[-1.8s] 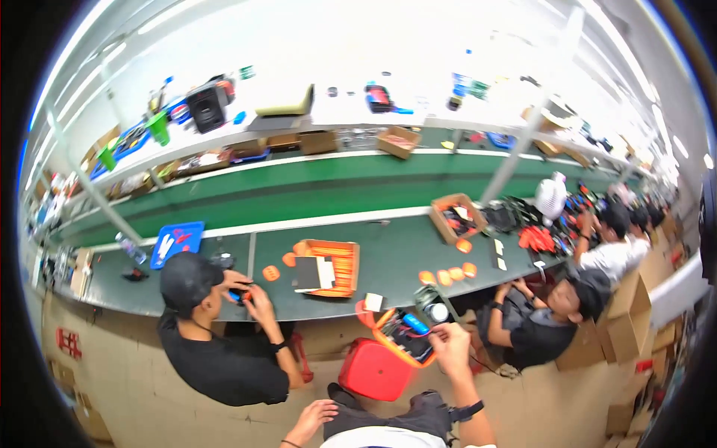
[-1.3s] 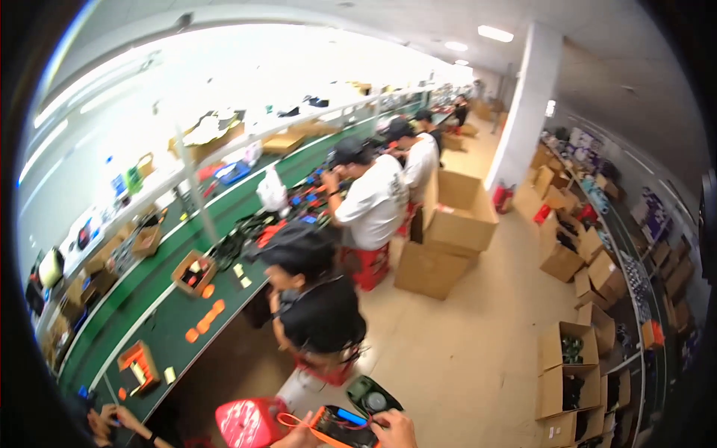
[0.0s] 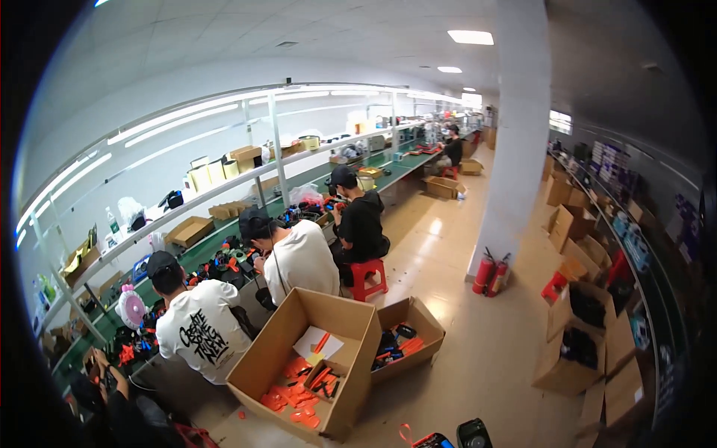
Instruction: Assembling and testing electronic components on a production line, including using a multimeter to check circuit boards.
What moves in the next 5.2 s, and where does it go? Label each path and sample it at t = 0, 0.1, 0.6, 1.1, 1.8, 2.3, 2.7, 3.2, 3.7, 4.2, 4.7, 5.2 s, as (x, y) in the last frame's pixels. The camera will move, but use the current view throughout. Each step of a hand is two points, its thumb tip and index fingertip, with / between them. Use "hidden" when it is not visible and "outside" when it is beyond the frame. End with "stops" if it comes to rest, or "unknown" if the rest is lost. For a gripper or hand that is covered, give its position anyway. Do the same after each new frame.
opened orange and green speaker housing: (454, 439) (463, 406) (491, 286) (473, 226) (431, 195) (399, 180) (383, 175) (377, 173) (377, 177) (371, 192) (359, 198) (357, 186)
black foam sheet with yellow backing: hidden hidden hidden (343, 190) (343, 190) (343, 190) (343, 190) (353, 194) (348, 171) (351, 163) (356, 175) (370, 177)
left hand: outside outside (418, 362)/(418, 365) (471, 243)/(471, 247) (408, 221)/(409, 221) (366, 206)/(364, 208) (362, 205)/(361, 207) (362, 197)/(359, 199) (353, 174)/(351, 177) (360, 168)/(355, 169) (365, 178)/(359, 181) (374, 175)/(371, 178)
right hand: outside (476, 425)/(479, 421) (500, 309)/(501, 306) (486, 240)/(486, 238) (440, 198)/(440, 196) (405, 182)/(405, 180) (389, 175)/(388, 175) (384, 174)/(384, 173) (382, 177)/(381, 176) (370, 195)/(369, 194) (363, 198)/(363, 197) (370, 178)/(367, 180)

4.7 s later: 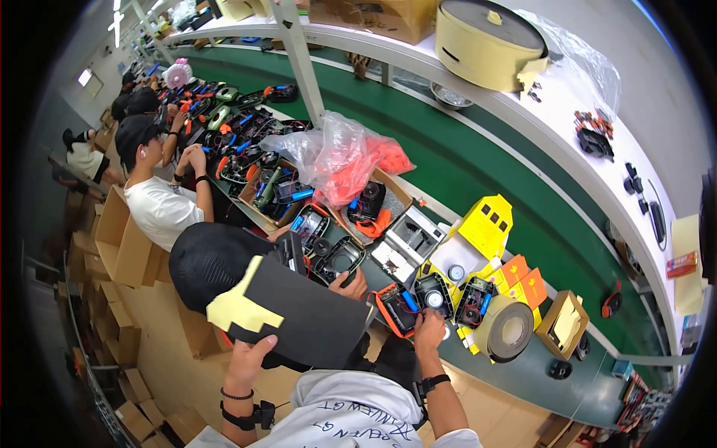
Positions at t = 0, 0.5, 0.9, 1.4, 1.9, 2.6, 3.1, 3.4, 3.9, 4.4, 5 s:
black foam sheet with yellow backing: (291, 310) (391, 357) (403, 376) (395, 350) (395, 353) (384, 329) (398, 219) (400, 232) stops
small black foam piece: hidden hidden hidden hidden hidden (417, 358) (462, 326) (451, 312) (437, 302) (437, 302) hidden
left hand: (272, 339)/(267, 314) (377, 377)/(380, 361) (385, 382)/(383, 355) (378, 363)/(384, 337) (384, 366)/(395, 346) (373, 326)/(378, 307) (376, 224)/(360, 209) (380, 272)/(356, 258) (388, 332)/(384, 333) (388, 327)/(386, 327) (388, 327)/(386, 324)
right hand: (420, 315)/(424, 313) (430, 352)/(428, 339) (422, 380)/(429, 365) (396, 369)/(394, 355) (393, 372)/(397, 366) (422, 362)/(427, 359) (462, 332)/(468, 327) (450, 313)/(454, 311) (439, 303)/(442, 301) (439, 302)/(443, 300) (441, 300)/(449, 287)

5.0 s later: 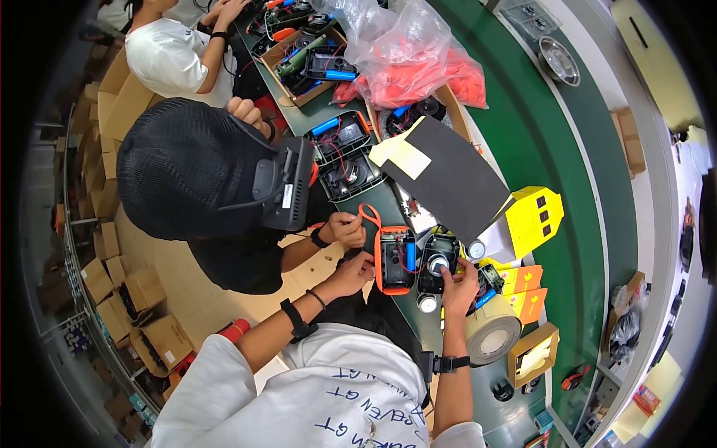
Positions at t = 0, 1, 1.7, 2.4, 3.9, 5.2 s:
left hand: (375, 269)/(374, 264) (376, 253)/(375, 247) (361, 267)/(359, 269) (244, 266)/(241, 261) (273, 307)/(275, 310) (360, 250)/(359, 239)
right hand: (445, 270)/(460, 260) (421, 267)/(447, 260) (421, 264)/(451, 259) (426, 265)/(451, 252) (421, 267)/(441, 259) (412, 263)/(442, 259)

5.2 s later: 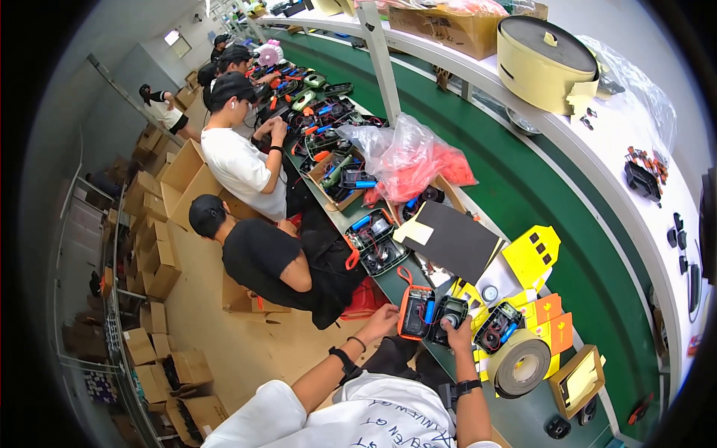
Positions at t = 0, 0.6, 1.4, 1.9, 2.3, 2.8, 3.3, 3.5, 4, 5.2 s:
left hand: (400, 316)/(399, 308) (408, 296)/(409, 300) (417, 306)/(411, 303) stops

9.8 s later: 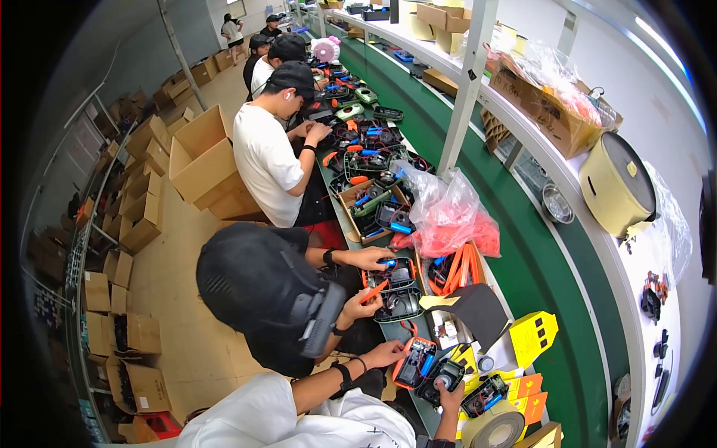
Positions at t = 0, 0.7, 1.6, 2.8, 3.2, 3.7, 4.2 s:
left hand: (410, 353)/(403, 352) (402, 335)/(397, 332) (397, 352)/(392, 353) (398, 308)/(392, 282) (411, 311)/(395, 288) (408, 326)/(396, 304) (409, 359)/(396, 355)

